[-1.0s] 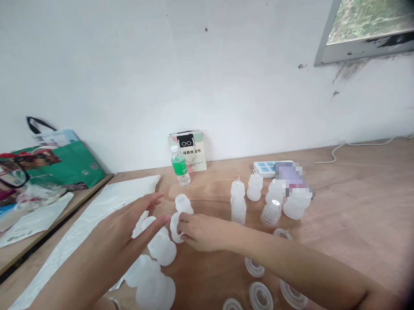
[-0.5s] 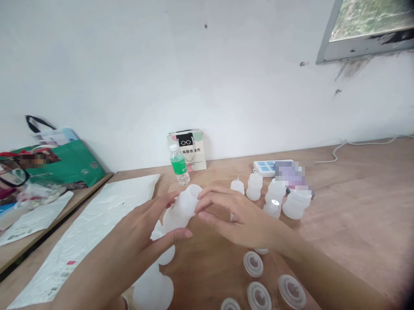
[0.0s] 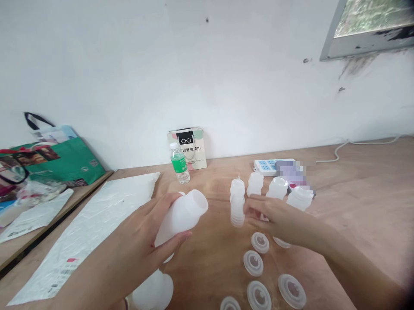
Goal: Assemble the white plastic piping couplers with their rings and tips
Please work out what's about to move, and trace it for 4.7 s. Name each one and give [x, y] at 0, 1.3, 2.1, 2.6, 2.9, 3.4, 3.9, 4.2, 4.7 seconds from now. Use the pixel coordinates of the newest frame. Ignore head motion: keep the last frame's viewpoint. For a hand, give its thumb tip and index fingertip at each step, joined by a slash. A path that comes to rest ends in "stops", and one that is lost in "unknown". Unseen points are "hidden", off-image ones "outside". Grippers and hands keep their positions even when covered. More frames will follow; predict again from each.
white plastic squeeze bottle: [181, 219] [184, 221] [206, 238] [217, 254] [211, 245] [208, 247] [210, 251] [211, 248] [201, 226]
clear nozzle cap: [260, 242] [250, 233] [238, 220] [246, 239] [242, 228] [237, 232] [238, 239] [237, 235] [228, 216]
left hand: [186, 229]/[181, 198] [189, 231]/[184, 200] [210, 256]/[223, 210] [217, 263]/[227, 222] [212, 258]/[224, 211] [204, 260]/[220, 217] [207, 264]/[217, 225] [200, 256]/[219, 227] [197, 236]/[206, 203]
right hand: [249, 216]/[249, 220] [254, 239]/[245, 234] [245, 240]/[226, 216] [238, 243]/[253, 237] [239, 256]/[221, 198] [230, 226]/[227, 223] [230, 272]/[223, 233] [222, 259]/[231, 249] [217, 229]/[212, 205]

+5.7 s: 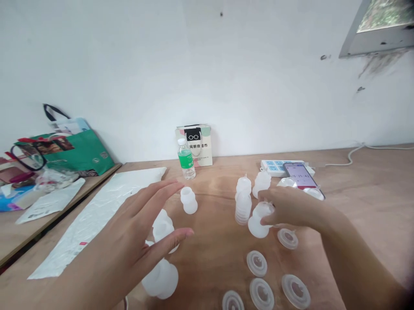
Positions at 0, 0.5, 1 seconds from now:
white plastic squeeze bottle: [260, 222] [224, 180] hidden
clear nozzle cap: [266, 211] [237, 169] hidden
left hand: [189, 225]/[185, 187] [181, 223]/[177, 185] [167, 224]/[162, 186]
right hand: [269, 217]/[268, 211] [232, 179]/[231, 168] unknown

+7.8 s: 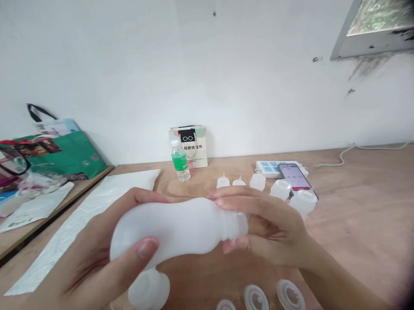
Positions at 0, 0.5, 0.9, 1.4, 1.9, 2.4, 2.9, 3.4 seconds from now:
white plastic squeeze bottle: hidden hidden hidden [184, 218] [211, 199] [216, 206] [207, 211] [207, 211]
clear nozzle cap: [234, 224] [232, 220] [227, 224] [228, 210] [226, 195] [218, 197] [211, 194] [211, 194]
clear nozzle cap: [226, 306] [226, 306] [226, 306] [226, 306] [226, 306] [226, 306] [226, 306] outside
right hand: [230, 242]/[221, 205] [231, 208]/[222, 225] [226, 209]/[214, 220] [219, 195]/[217, 209] [219, 201]/[223, 191] [214, 203]/[218, 196] [213, 212]/[215, 216] [227, 309]/[218, 306]

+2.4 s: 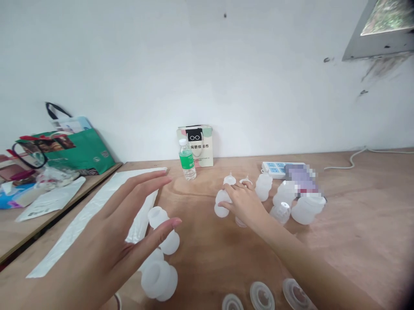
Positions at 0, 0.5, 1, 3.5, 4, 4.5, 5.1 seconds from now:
white plastic squeeze bottle: [164, 231] [164, 231] [164, 231] [196, 220] [189, 218] [182, 217] [189, 200]
clear nozzle cap: [232, 303] [232, 303] outside [246, 209] [230, 205] [232, 214] [231, 196]
left hand: [170, 219]/[170, 179] [161, 221]/[159, 182] [146, 224]/[144, 186] [174, 244]/[179, 195] unknown
right hand: [220, 201]/[225, 194] [221, 208]/[223, 212] [233, 302]/[223, 300] [242, 213]/[225, 206] [231, 237]/[221, 187] [225, 245]/[218, 199] [225, 199]/[214, 189]

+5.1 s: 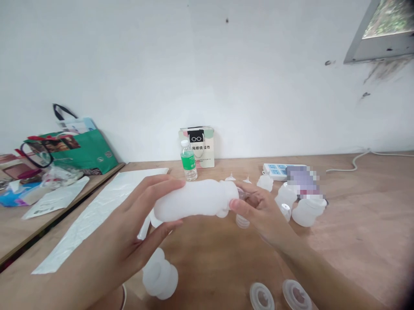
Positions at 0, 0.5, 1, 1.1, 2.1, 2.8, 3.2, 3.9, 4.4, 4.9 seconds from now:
white plastic squeeze bottle: [191, 200] [224, 226] stops
white plastic squeeze bottle: [160, 278] [160, 278] [160, 278] [160, 278] hidden [180, 249] [208, 206] [200, 189] [189, 179] [183, 182]
clear nozzle cap: [231, 196] [227, 216] stops
clear nozzle cap: [262, 297] [262, 297] [262, 297] [262, 297] hidden [194, 237] [271, 190] [248, 186] [231, 169] [225, 173]
right hand: [225, 199]/[215, 189] [228, 224]/[227, 222] [229, 220]/[228, 210] [230, 223]/[231, 212] unknown

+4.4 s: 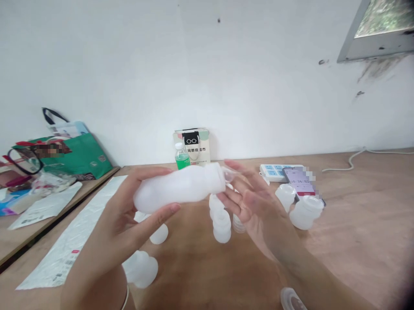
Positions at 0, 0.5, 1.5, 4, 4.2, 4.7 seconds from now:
white plastic squeeze bottle: [175, 189] [166, 194] [175, 209] [252, 249] stops
white plastic squeeze bottle: [140, 269] [140, 269] [140, 269] [204, 260] [199, 238] [191, 236]
clear nozzle cap: [218, 178] [213, 182] [226, 206] hidden [252, 242] [252, 242]
clear nozzle cap: [293, 301] [293, 301] [293, 301] [245, 223] [234, 200] [232, 206]
left hand: [173, 202]/[168, 173] [168, 207]/[164, 176] [176, 224]/[175, 186] [206, 281]/[199, 243] [213, 256]/[217, 233] [204, 257]/[210, 241]
right hand: [243, 187]/[228, 162] [238, 187]/[229, 167] [224, 211]/[220, 191] [245, 242]/[237, 221] [226, 217]/[220, 195] [229, 223]/[221, 202]

